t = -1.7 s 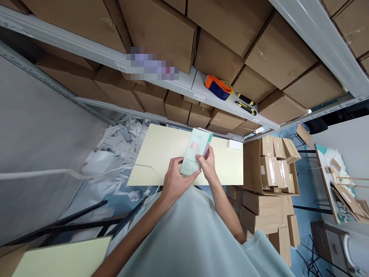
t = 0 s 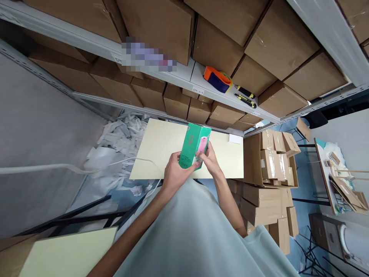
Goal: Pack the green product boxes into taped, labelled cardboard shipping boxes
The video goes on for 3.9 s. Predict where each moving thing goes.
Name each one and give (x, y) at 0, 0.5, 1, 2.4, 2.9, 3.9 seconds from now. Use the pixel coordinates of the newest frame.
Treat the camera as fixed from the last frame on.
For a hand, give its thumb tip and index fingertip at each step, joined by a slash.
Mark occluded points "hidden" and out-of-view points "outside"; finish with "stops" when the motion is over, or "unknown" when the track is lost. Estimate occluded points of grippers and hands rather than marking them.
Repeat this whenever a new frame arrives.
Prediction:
green product box with pink picture: (195, 146) (196, 146) (198, 144) (196, 145) (183, 144) (167, 150)
left hand: (198, 162)/(185, 155) (190, 157)/(186, 153) (196, 160)/(188, 150) (194, 163)/(183, 150) (183, 163)/(172, 150) (162, 172)/(157, 156)
right hand: (196, 153)/(199, 142) (200, 149)/(200, 142) (201, 148)/(199, 141) (203, 152)/(198, 141) (180, 155)/(189, 137) (170, 150)/(171, 144)

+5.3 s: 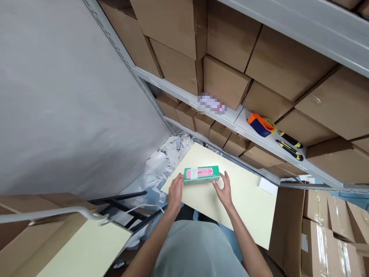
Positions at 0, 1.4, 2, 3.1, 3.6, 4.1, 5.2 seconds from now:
green product box with pink picture: (202, 174) (196, 157) stops
cardboard shipping box with white label: hidden outside outside outside hidden outside (233, 201)
left hand: (182, 176)/(183, 173) (118, 208)/(126, 203) outside outside unknown
right hand: (214, 181)/(218, 174) (164, 188)/(168, 180) (86, 272)/(96, 253) outside unknown

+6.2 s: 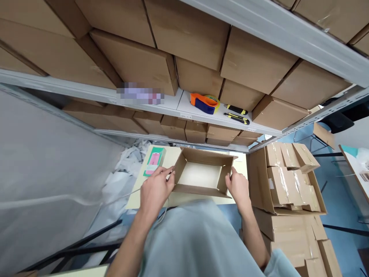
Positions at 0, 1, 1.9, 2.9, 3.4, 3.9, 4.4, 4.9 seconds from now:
cardboard shipping box with white label: (204, 172) (204, 171) (202, 172) (203, 171) (198, 174) (187, 172) stops
orange and blue tape dispenser: (204, 103) (204, 103) (204, 103) (204, 103) (204, 103) (204, 103) (202, 101) (203, 130)
left hand: (172, 173)/(173, 170) (188, 163)/(186, 173) (187, 168)/(183, 155) (187, 168)/(184, 167) (177, 169)/(179, 168) (176, 136)/(182, 137) (180, 142)/(183, 144) (171, 166)/(175, 165)
right hand: (230, 175)/(230, 171) (220, 167)/(221, 171) (226, 168)/(237, 158) (224, 170)/(226, 169) (221, 170)/(221, 171) (206, 128)/(206, 122) (199, 109)/(201, 104) (189, 144)/(190, 137)

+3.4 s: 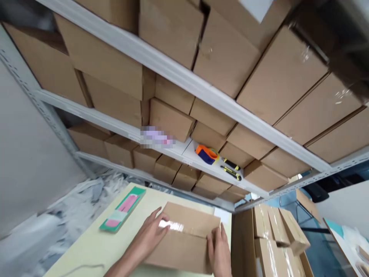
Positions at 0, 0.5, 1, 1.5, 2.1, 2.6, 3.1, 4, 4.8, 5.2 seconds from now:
cardboard shipping box with white label: (186, 237) (175, 231) stops
orange and blue tape dispenser: (206, 154) (206, 154) (207, 153) (205, 180) (220, 242) (208, 250) (208, 257) (191, 273) (222, 246) (211, 230)
left hand: (163, 225)/(165, 224) (185, 185)/(189, 186) (187, 192)/(189, 194) (174, 219)/(177, 219) outside/(184, 276) (144, 268)/(152, 247) outside outside (136, 236)/(134, 251) (141, 222)/(142, 233)
right hand: (211, 235)/(210, 236) (210, 181)/(211, 175) (205, 161)/(207, 157) (194, 195)/(194, 187) outside/(185, 259) (193, 274)/(189, 275) (196, 272)/outside (188, 267)/outside (204, 257)/(214, 255) (196, 236)/(202, 238)

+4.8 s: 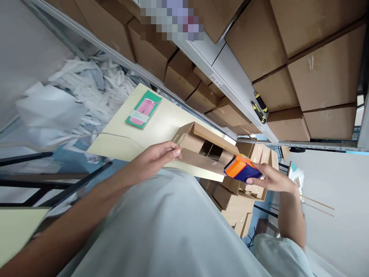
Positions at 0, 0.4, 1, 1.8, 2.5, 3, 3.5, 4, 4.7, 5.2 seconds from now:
cardboard shipping box with white label: (205, 149) (205, 149) (201, 146) (210, 151) (212, 153) (208, 151) (210, 152) stops
orange and blue tape dispenser: (243, 170) (232, 155) (222, 153) (226, 156) (247, 167) (248, 171) (244, 170) (239, 169) (254, 138) (250, 74)
left hand: (185, 151)/(177, 157) (182, 136)/(178, 143) (179, 131)/(174, 139) (190, 140)/(185, 141) (191, 142)/(187, 141) (192, 142)/(186, 142) (196, 144)/(192, 141) (192, 144)/(189, 140) (246, 155)/(257, 147) (241, 110)/(250, 96)
right hand: (245, 181)/(247, 179) (235, 164)/(233, 163) (225, 160)/(223, 161) (228, 165)/(230, 167) (246, 172)/(250, 174) (249, 169)/(253, 173) (247, 166)/(249, 170) (237, 174)/(240, 175) (249, 148)/(250, 142) (250, 90)/(250, 87)

